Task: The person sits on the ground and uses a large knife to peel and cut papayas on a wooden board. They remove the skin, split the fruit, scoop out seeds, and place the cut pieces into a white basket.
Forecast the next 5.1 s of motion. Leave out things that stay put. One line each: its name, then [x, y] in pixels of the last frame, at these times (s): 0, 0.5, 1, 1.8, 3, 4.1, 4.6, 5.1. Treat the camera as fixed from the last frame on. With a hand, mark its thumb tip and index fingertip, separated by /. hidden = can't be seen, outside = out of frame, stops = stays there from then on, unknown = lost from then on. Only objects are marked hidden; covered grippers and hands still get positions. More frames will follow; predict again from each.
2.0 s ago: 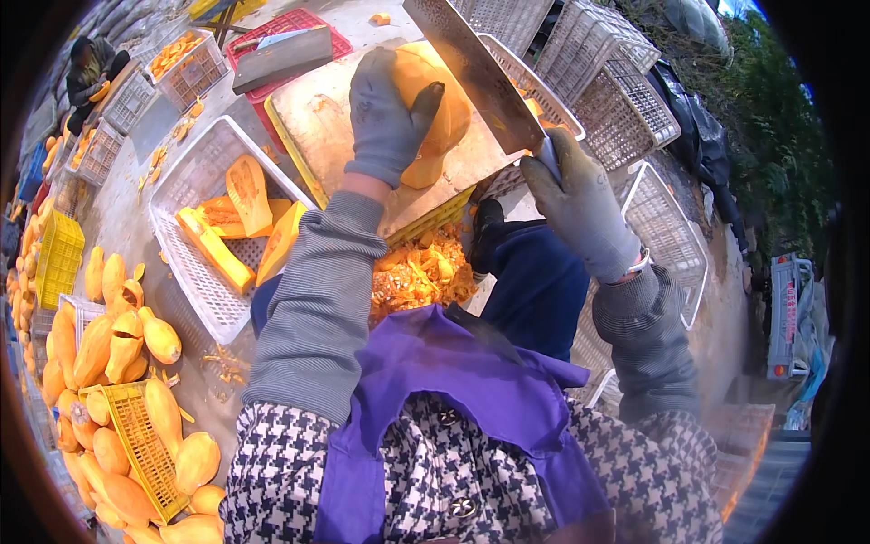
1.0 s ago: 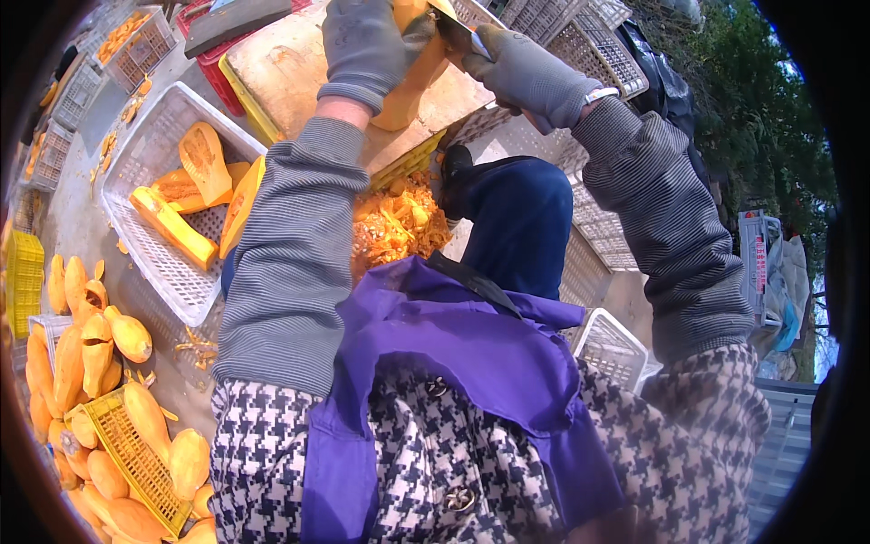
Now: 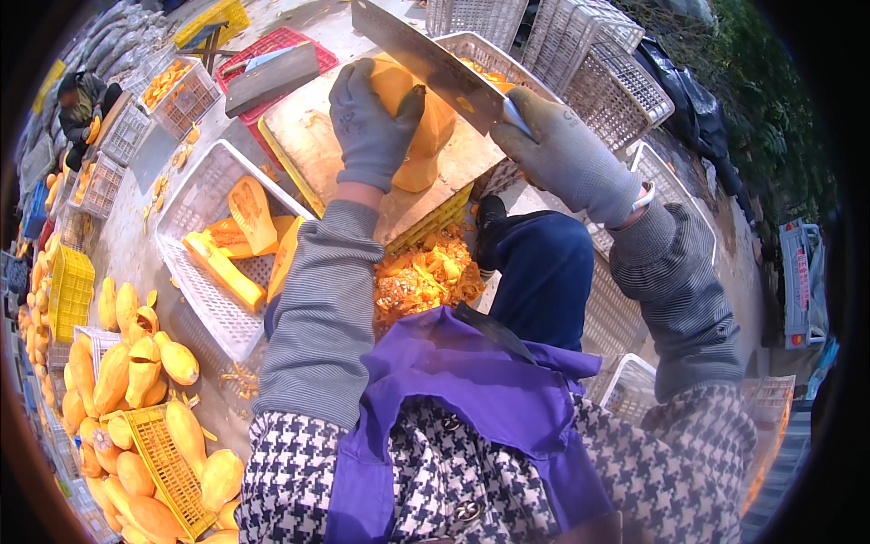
large steel cleaver: [451, 82] [449, 94] [450, 131] [441, 175] [359, 167] hidden hidden hidden
peeled orange papaya: [415, 125] [418, 128] [413, 142] [427, 144] [333, 216] [235, 236] stops
peeled papaya with narrow neck: [177, 359] [177, 359] [177, 359] [177, 359] [177, 359] [170, 358] [182, 363] [216, 334]
left hand: [418, 92]/[372, 62] [403, 87]/[360, 53] [400, 81]/[358, 49] [428, 91]/[388, 25] [298, 220]/[287, 225] [177, 356]/[170, 376] [190, 362]/[177, 377] [229, 335]/[202, 329]
right hand: [495, 131]/[505, 123] [462, 124]/[475, 116] [453, 153]/[466, 147] [440, 188]/[448, 179] [390, 202]/[397, 183] [395, 185]/[388, 160] [417, 175]/[410, 148] [413, 177]/[408, 149]

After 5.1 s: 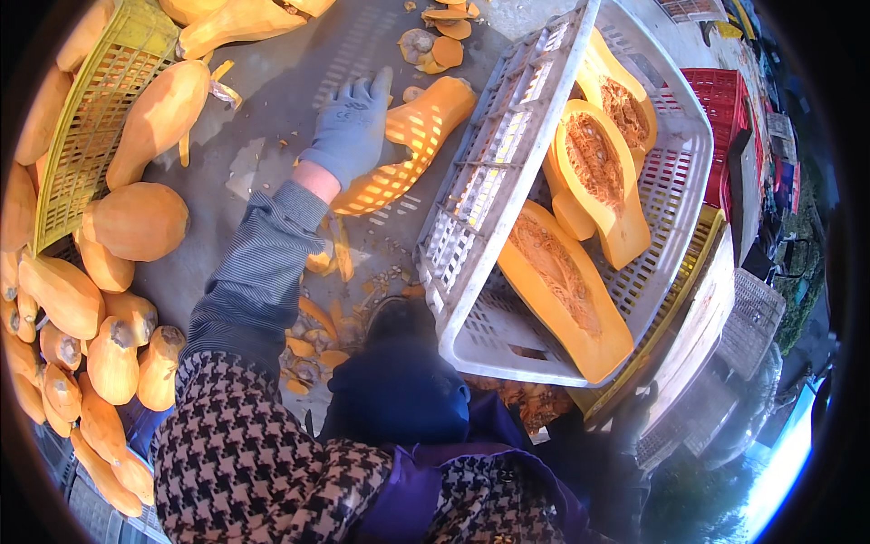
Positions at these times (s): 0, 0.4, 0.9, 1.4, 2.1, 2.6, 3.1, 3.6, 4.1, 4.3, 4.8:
large steel cleaver: hidden hidden hidden [661, 349] [656, 448] [647, 449] [647, 426] [657, 423] [660, 490] [665, 487] [668, 429]
peeled papaya with narrow neck: [405, 147] [425, 153] [313, 275] [281, 251] [659, 463] [665, 440] [664, 452] [669, 451] [664, 480] [664, 480] [651, 374]
round papaya stem-end slice: hidden hidden hidden hidden hidden [654, 502] [654, 502] [654, 502] [658, 456] [724, 471] hidden
left hand: [400, 150]/[387, 85] [441, 162]/[434, 125] [275, 243]/[270, 221] [244, 230]/[244, 211] [636, 401]/[678, 381] [638, 384]/[672, 361] [639, 387]/[667, 367] [638, 383]/[673, 363] [631, 389]/[636, 389] [712, 410]/[731, 412] [665, 337]/[632, 290]
right hand: [632, 394]/[654, 382] [633, 390]/[654, 377] [638, 381]/[659, 369] [631, 384]/[646, 371] [628, 460]/[629, 451] [612, 465]/[613, 457] [610, 443]/[616, 434] [631, 437]/[630, 426] [645, 495]/[641, 491] [644, 496]/[644, 488] [637, 442]/[636, 435]

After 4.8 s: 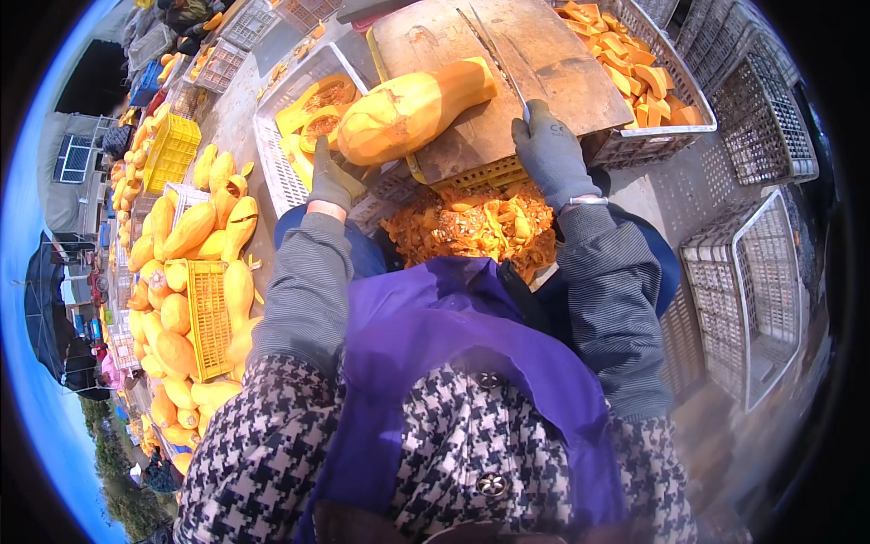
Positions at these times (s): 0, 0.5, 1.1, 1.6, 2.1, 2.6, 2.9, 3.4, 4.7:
large steel cleaver: [506, 71] [476, 92] [521, 83] [495, 58] [552, 114] [517, 110] [514, 103] [539, 123] [508, 41]
peeled papaya with narrow neck: [412, 109] [369, 65] [467, 31] [425, 40] [446, 105] [449, 109] [433, 107] [453, 102] [433, 66]
left hand: [314, 128]/[343, 131] [349, 83]/[320, 66] [498, 28]/outside [442, 53]/outside [490, 106]/[483, 49] [490, 125]/[481, 74] [489, 126]/[482, 71] [463, 109]/[454, 50] [443, 99]/[417, 65]
right hand: [515, 121]/[531, 119] [481, 136]/[495, 132] [511, 121]/[518, 119] [495, 113]/[506, 102] [532, 153]/[536, 155] [509, 173]/[523, 168] [505, 156]/[519, 157] [510, 154]/[513, 154] [489, 77]/[486, 73]

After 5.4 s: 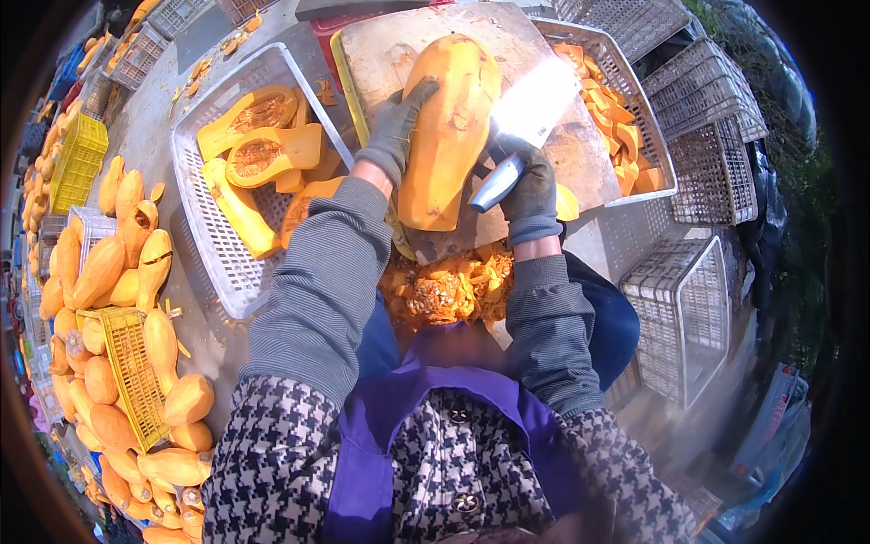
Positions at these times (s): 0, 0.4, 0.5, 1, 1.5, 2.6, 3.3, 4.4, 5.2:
large steel cleaver: [530, 112] [555, 76] [560, 72] [533, 15] outside [482, 185] [492, 148] [436, 221] [461, 125]
peeled papaya with narrow neck: [446, 129] [451, 105] [453, 96] [465, 90] [466, 89] [460, 163] [416, 138] [413, 73] [413, 73]
left hand: [429, 79]/[424, 84] [412, 65]/[378, 14] [443, 74]/[396, 9] [481, 89]/[416, 23] [485, 91]/[420, 20] [480, 77]/[479, 3] [432, 135]/[350, 120] [238, 317]/[240, 308] [336, 429]/[335, 426]
right hand: [522, 142]/[509, 131] [551, 101]/[535, 88] [546, 103]/[535, 88] [577, 94]/[577, 65] [606, 46]/[608, 37] [484, 195]/[490, 185] [514, 185]/[520, 184] [485, 243]/[473, 235] [509, 138]/[502, 133]

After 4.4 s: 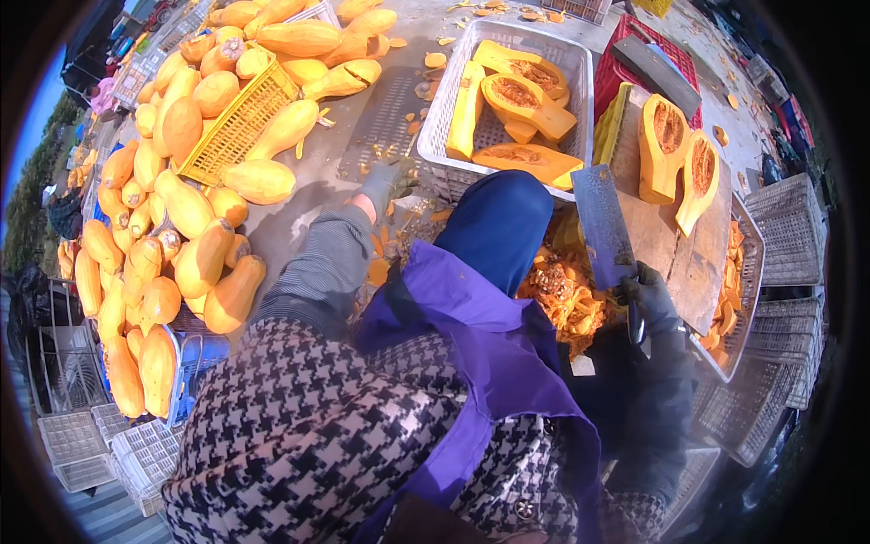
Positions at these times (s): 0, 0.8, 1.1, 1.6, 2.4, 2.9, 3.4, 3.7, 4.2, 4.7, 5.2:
large steel cleaver: [608, 238] [648, 210] [648, 209] [659, 215] [693, 217] [687, 232] [677, 249] [642, 245] stops
large thick peeled papaya: [204, 258] [204, 258] [204, 258] [204, 258] [208, 259] [285, 264] [359, 204] [373, 177] [376, 178] [358, 180] [356, 172]
left hand: [407, 161]/[410, 159] [351, 317]/[349, 315] [343, 334]/[340, 335] [255, 258]/[264, 262] [214, 250]/[225, 256] [290, 289]/[307, 284] [336, 224]/[329, 223] [342, 171]/[325, 172] [347, 162]/[347, 155] [309, 188]/[318, 188] [293, 194]/[299, 188]
right hand: [621, 280]/[616, 270] [665, 246]/[663, 239] [666, 247]/[666, 233] [674, 250]/[676, 241] [720, 254]/[724, 251] [704, 264]/[706, 264] [688, 263]/[696, 256] [561, 213]/[557, 196] [449, 217]/[451, 222] [408, 167]/[400, 177] [399, 144]/[403, 153]

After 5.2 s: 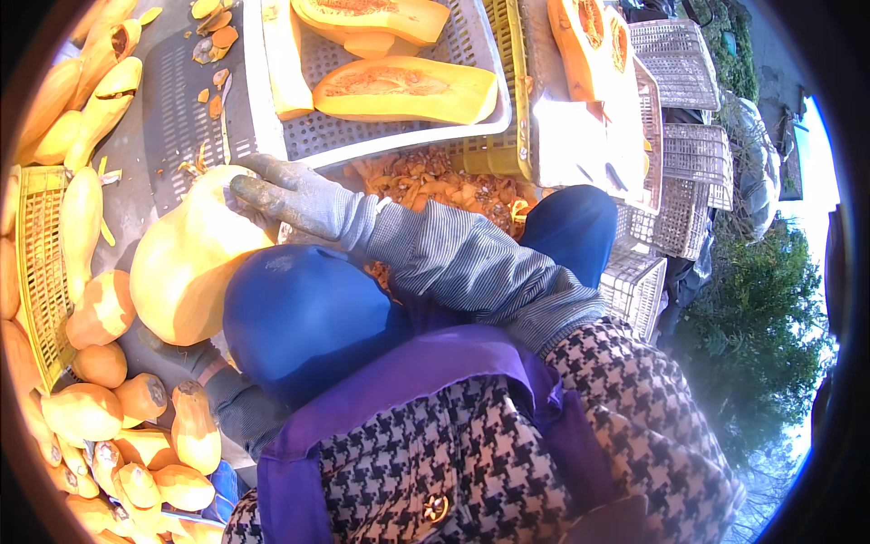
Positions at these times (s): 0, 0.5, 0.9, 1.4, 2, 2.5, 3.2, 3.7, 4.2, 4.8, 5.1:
large steel cleaver: [582, 147] [582, 147] [582, 147] [582, 147] [582, 147] [602, 230] [660, 227] [659, 219] [658, 229] [632, 178] [676, 231]
large thick peeled papaya: [204, 256] [613, 87] [613, 139] [621, 145] [602, 124] [596, 111] [617, 159] [620, 162] [626, 165] [615, 160] [613, 157]
left hand: [149, 316]/[146, 295] outside [548, 53]/[510, 13] [589, 137]/[615, 84] [594, 108]/[604, 70] [597, 91]/[598, 69] [593, 168]/[605, 118] [608, 171]/[610, 123] [608, 180]/[616, 128] [601, 183]/[620, 138] [603, 155]/[612, 121]
right hand: [239, 184]/[240, 175] [655, 122]/[660, 100] [650, 131]/[626, 112] [595, 151]/[590, 129] [600, 178]/[599, 166] [610, 243]/[610, 223] [626, 259]/[635, 243] [624, 252]/[630, 239] [625, 261]/[624, 254] [602, 199]/[601, 198] [667, 228]/[657, 221]

